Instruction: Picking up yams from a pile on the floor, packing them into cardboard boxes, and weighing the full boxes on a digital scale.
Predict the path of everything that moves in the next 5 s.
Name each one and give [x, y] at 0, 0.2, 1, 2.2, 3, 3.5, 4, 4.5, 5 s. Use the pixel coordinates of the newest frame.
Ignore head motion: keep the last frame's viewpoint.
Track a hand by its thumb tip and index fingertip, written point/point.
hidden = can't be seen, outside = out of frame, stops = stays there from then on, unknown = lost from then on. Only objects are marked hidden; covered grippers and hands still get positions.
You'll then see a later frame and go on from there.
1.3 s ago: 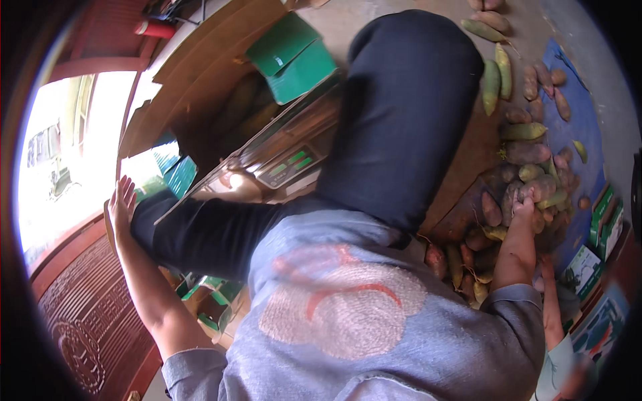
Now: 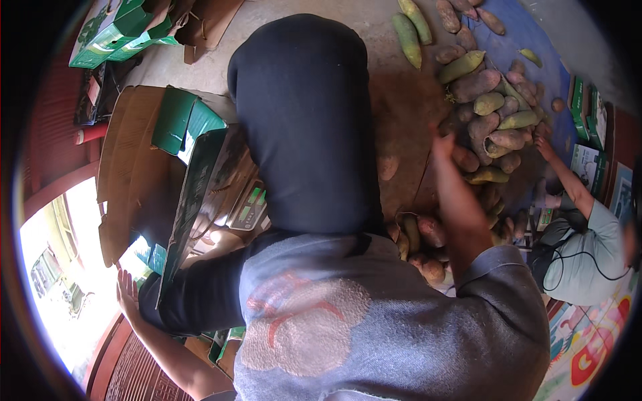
long green yam: [488, 103] [482, 100] [449, 115] [423, 142] stops
tapered reddish-purple yam: [464, 158] [464, 158] [464, 158] [464, 158] [448, 158] [436, 164] [430, 166] [435, 141] [441, 99]
left hand: [118, 286]/[121, 278] [118, 283]/[121, 276] [116, 287]/[117, 279] [114, 287]/[115, 280] [115, 287]/[115, 279] [115, 292]/[116, 284] [114, 289]/[114, 281] [112, 289]/[110, 280] [73, 260]/[71, 245]
right hand: [423, 121]/[440, 127] [478, 99]/[476, 104] [446, 135]/[444, 133] [471, 161]/[483, 161] [456, 169]/[468, 162] [454, 163]/[465, 159] [413, 172]/[434, 157] [405, 175]/[419, 164] [436, 118]/[457, 96]

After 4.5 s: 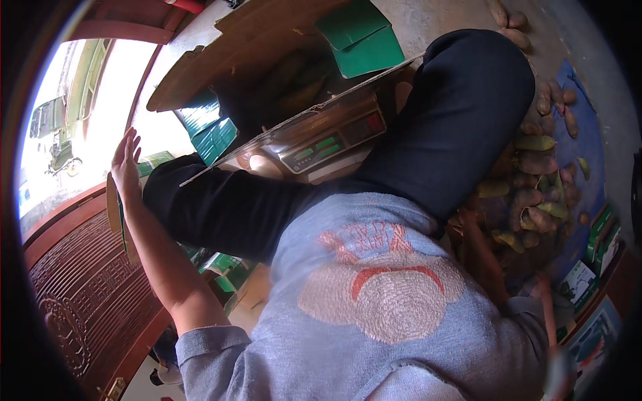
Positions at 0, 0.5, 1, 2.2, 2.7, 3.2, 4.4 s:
tapered reddish-purple yam: [497, 191] [527, 162] [273, 40] hidden hidden hidden hidden
left hand: [128, 135]/[131, 127] [122, 61]/[130, 49] [175, 67]/[182, 60] [69, 268]/[74, 239] unknown
right hand: [456, 206]/[468, 203] [517, 173]/[536, 168] [331, 42]/[286, 2] [492, 190]/[493, 184] [473, 197]/[473, 190] [474, 202]/[476, 203] [480, 171]/[484, 175]

